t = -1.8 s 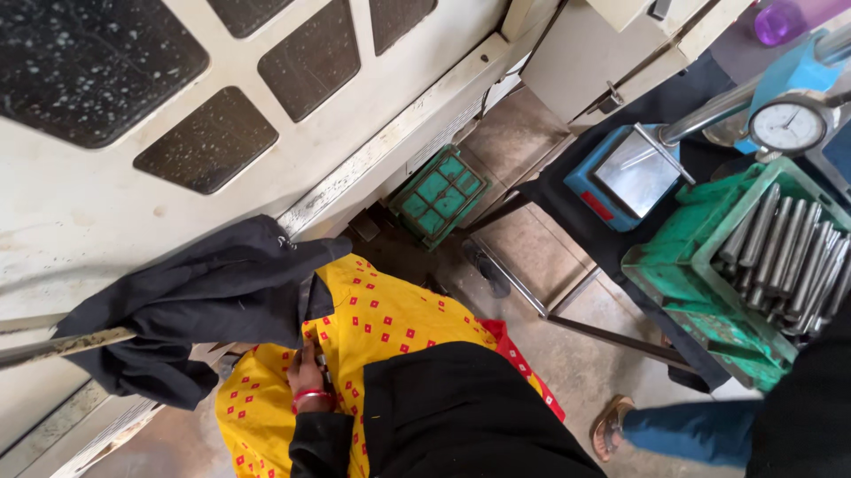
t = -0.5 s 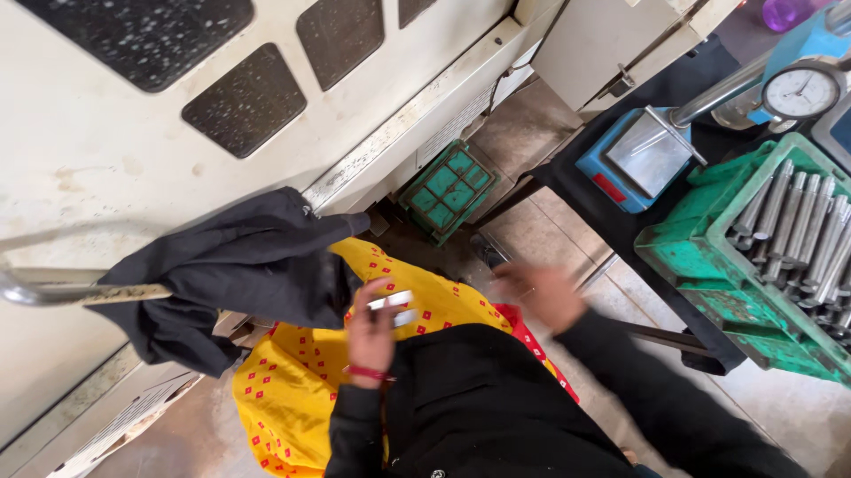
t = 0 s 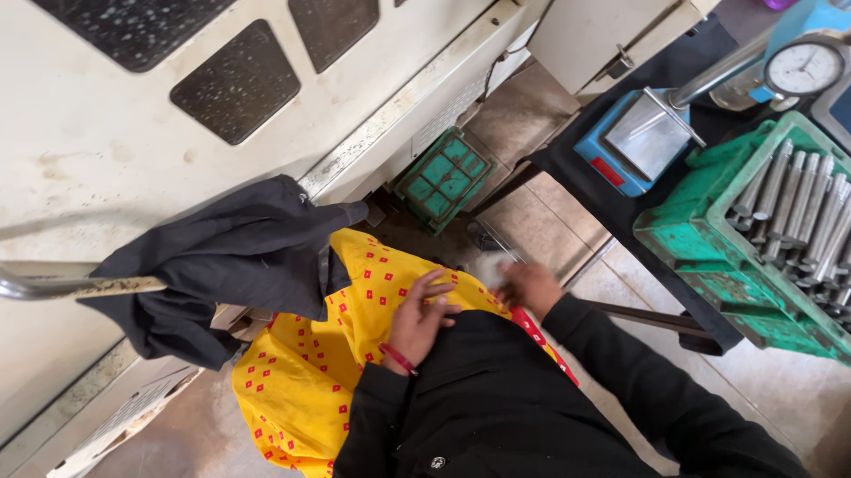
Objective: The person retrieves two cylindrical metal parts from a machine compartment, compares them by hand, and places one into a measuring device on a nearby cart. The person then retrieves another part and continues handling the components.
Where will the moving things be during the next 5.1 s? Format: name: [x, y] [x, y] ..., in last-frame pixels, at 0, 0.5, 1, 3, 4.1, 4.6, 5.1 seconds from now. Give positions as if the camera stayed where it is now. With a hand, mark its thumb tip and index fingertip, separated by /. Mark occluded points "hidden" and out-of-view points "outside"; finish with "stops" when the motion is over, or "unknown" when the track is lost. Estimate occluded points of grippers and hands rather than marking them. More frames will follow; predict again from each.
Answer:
flat notched metal gauge plate: [493, 271] [614, 213] [613, 206] stops
left hand: [444, 299]/[443, 273] [420, 293]/[428, 280] [387, 296]/[396, 282] [307, 308]/[309, 301] [314, 302]/[317, 296] [323, 311]/[326, 306] [354, 382]/[389, 340]
right hand: [510, 265]/[501, 272] [608, 220]/[601, 213] [614, 215]/[598, 216] [793, 143]/[801, 137] [791, 141]/[790, 142] [768, 143]/[762, 147] outside/[366, 469]

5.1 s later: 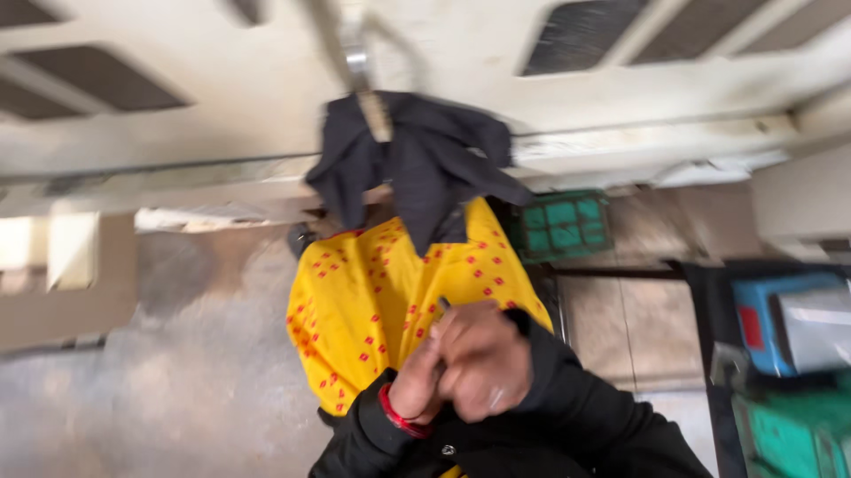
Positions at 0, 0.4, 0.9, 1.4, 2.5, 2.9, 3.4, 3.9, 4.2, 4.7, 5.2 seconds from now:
cylindrical steel rod: hidden [301, 327] [292, 335] [281, 343] [365, 289] [408, 261] [272, 122] [278, 117] [278, 119] [279, 123] [286, 131]
cylindrical steel rod: hidden [326, 349] [296, 362] [294, 357] [275, 346] [154, 338] outside [48, 38] [33, 41] [55, 42] [50, 50]
left hand: [438, 322]/[479, 306] [267, 330]/[282, 310] [246, 339]/[262, 299] [236, 340]/[249, 307] [279, 346]/[288, 313] [132, 330]/[146, 293] outside outside outside outside [24, 2]/[118, 6]
right hand: [435, 397]/[451, 394] [385, 352]/[380, 307] [355, 358]/[347, 338] [347, 375]/[326, 348] [329, 383]/[312, 350] [374, 286]/[364, 279] [212, 104]/[216, 82] [224, 105]/[243, 114] [225, 106]/[243, 110] [226, 109]/[244, 109] [231, 112]/[250, 115]

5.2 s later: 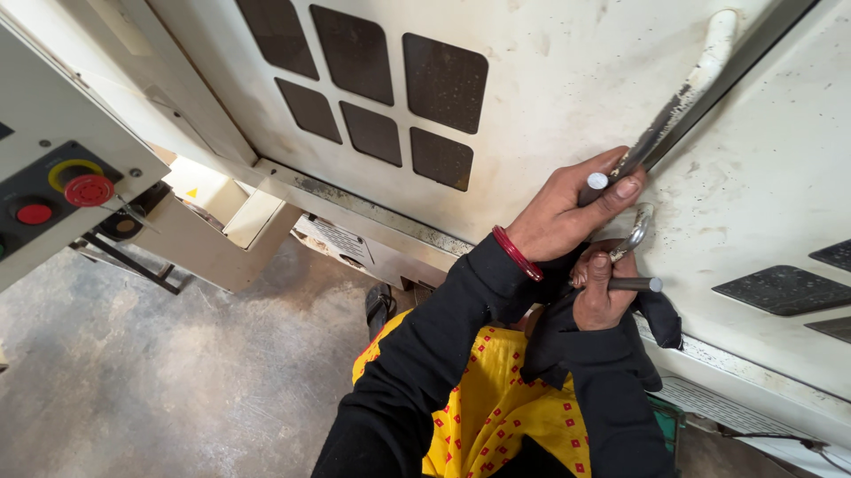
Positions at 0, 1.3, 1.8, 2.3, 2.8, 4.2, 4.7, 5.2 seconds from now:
cylindrical steel rod: [624, 284] [634, 285] [633, 286] [633, 287] [637, 288] stops
cylindrical steel rod: [590, 191] [606, 192] [602, 194] [602, 197] [602, 199] [623, 204] stops
left hand: [637, 185]/[640, 192] [653, 180]/[648, 186] [651, 182]/[646, 182] [653, 183]/[645, 185] [649, 183]/[642, 180] [659, 180]/[641, 186] [652, 187]/[642, 186] [658, 192]/[652, 189]
right hand: [604, 254]/[591, 252] [618, 255]/[603, 250] [618, 254]/[598, 251] [620, 256]/[599, 251] [624, 256]/[603, 252] [631, 256]/[619, 249] [628, 258]/[618, 253] [629, 259]/[610, 253]

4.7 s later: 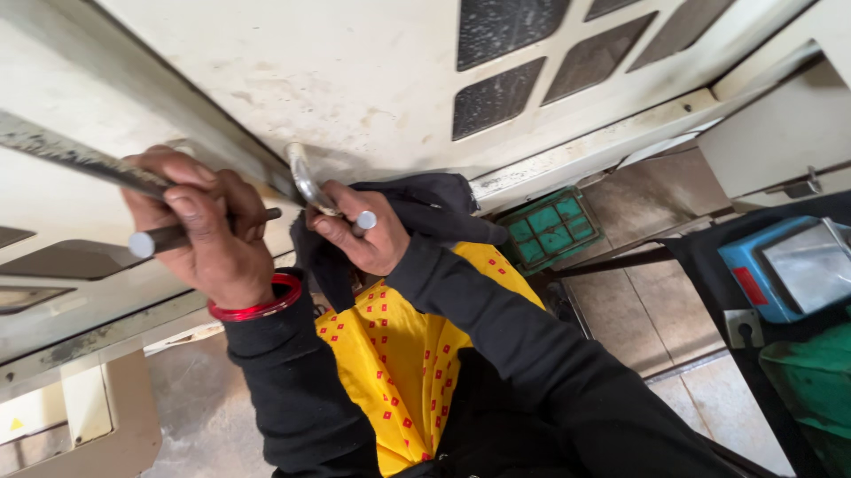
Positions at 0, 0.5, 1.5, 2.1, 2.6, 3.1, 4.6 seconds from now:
left hand: [177, 196]/[200, 183] [188, 195]/[213, 176] [192, 194]/[222, 176] [192, 195]/[222, 177] [188, 192]/[220, 176] [186, 195]/[210, 176] [181, 195]/[211, 178]

